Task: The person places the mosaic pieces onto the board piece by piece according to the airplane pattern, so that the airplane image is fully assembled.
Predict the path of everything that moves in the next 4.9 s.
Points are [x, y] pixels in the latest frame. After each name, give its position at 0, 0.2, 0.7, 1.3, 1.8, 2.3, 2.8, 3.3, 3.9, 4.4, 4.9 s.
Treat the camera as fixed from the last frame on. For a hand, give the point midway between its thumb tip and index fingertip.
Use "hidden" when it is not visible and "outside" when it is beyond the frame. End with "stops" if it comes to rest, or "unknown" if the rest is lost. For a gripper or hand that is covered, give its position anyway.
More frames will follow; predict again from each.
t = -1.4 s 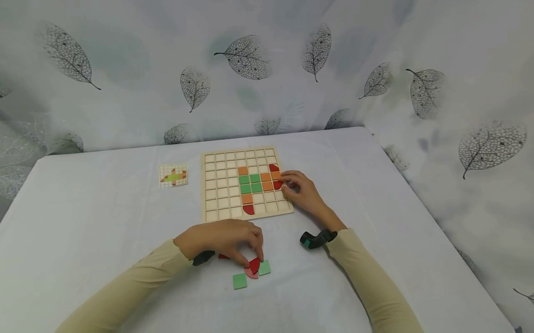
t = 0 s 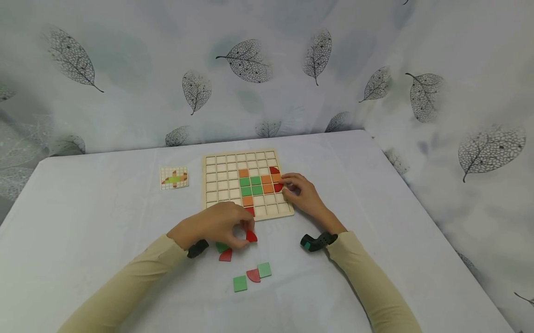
red quarter-circle tile: [251, 237] [249, 228] [245, 207] [242, 189] [241, 174] [240, 168] stops
left hand: [250, 238] [248, 231] [245, 210] [243, 193] [243, 179] [242, 172] [240, 167] [240, 167] [239, 169] [236, 172] [237, 180]

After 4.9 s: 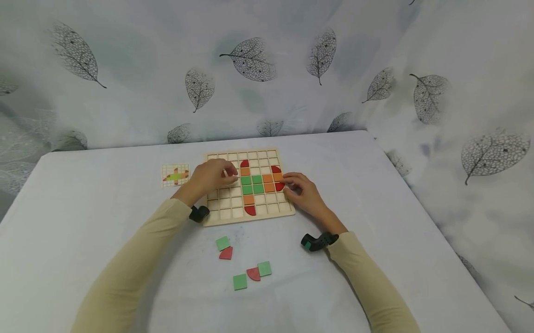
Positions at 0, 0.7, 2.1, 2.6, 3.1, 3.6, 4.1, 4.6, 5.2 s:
green square tile: [264, 268] [264, 268] [264, 268] [264, 268] [264, 267] [260, 263] [259, 262] [258, 257] [253, 242]
left hand: [239, 179] [243, 197] [260, 235] [270, 263] [268, 273] [263, 266] [261, 265] [260, 259] [255, 243]

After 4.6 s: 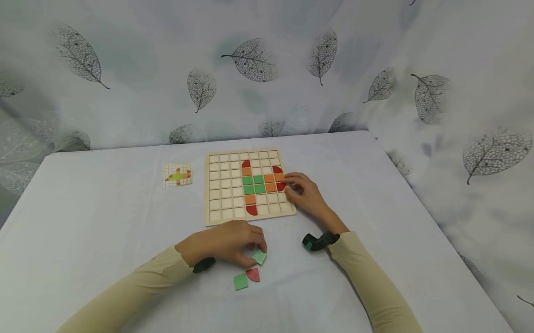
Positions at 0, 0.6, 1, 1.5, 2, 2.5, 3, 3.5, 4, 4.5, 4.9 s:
green square tile: [259, 256] [254, 241] [251, 223] [245, 203] [241, 193] stops
left hand: [261, 259] [256, 243] [253, 224] [247, 206] [243, 196] [241, 191] [239, 193] [239, 196] [237, 205] [234, 216] [232, 235]

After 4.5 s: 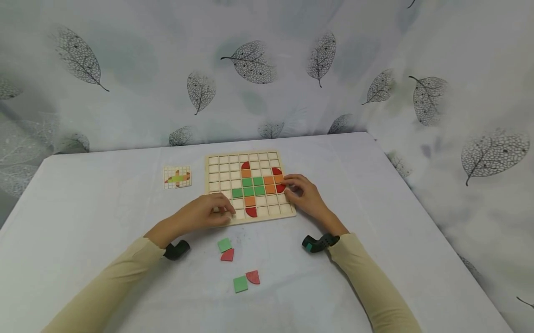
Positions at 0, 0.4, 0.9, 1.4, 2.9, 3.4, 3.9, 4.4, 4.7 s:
green square tile: [224, 244] [224, 244] [224, 244] [228, 242] [231, 215] [230, 199] [229, 191] [231, 185] [235, 183]
left hand: [233, 218] [232, 236] [227, 248] [229, 245] [232, 217] [232, 202] [231, 193] [233, 187] [234, 185]

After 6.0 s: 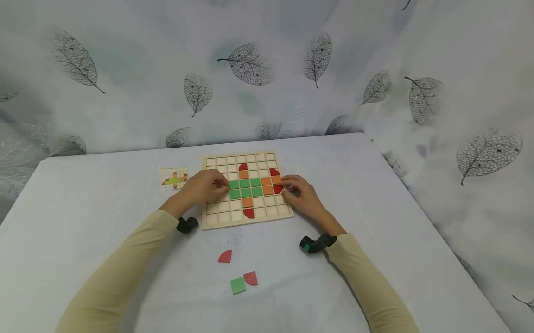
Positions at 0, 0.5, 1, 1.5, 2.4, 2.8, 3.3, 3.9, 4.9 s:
green square tile: [239, 286] [239, 286] [239, 286] [239, 286] [239, 286] [239, 286] [239, 285] [241, 282] [238, 254]
left hand: [230, 189] [227, 196] [229, 206] [229, 215] [243, 258] [241, 280] [241, 285] [240, 283] [237, 255]

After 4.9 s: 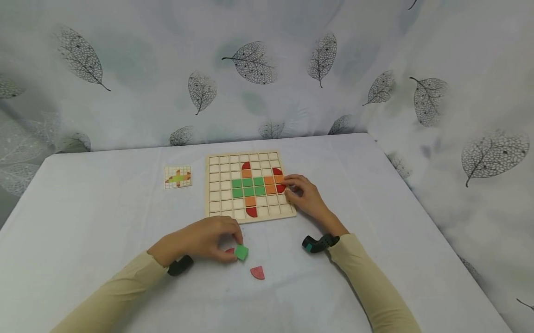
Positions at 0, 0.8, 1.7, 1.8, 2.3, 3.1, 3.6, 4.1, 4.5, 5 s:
green square tile: [241, 253] [235, 224] [226, 202] [227, 200] [226, 195] stops
left hand: [240, 253] [233, 226] [226, 207] [226, 204] [225, 197] [225, 195] [224, 196] [233, 206] [240, 218] [249, 232]

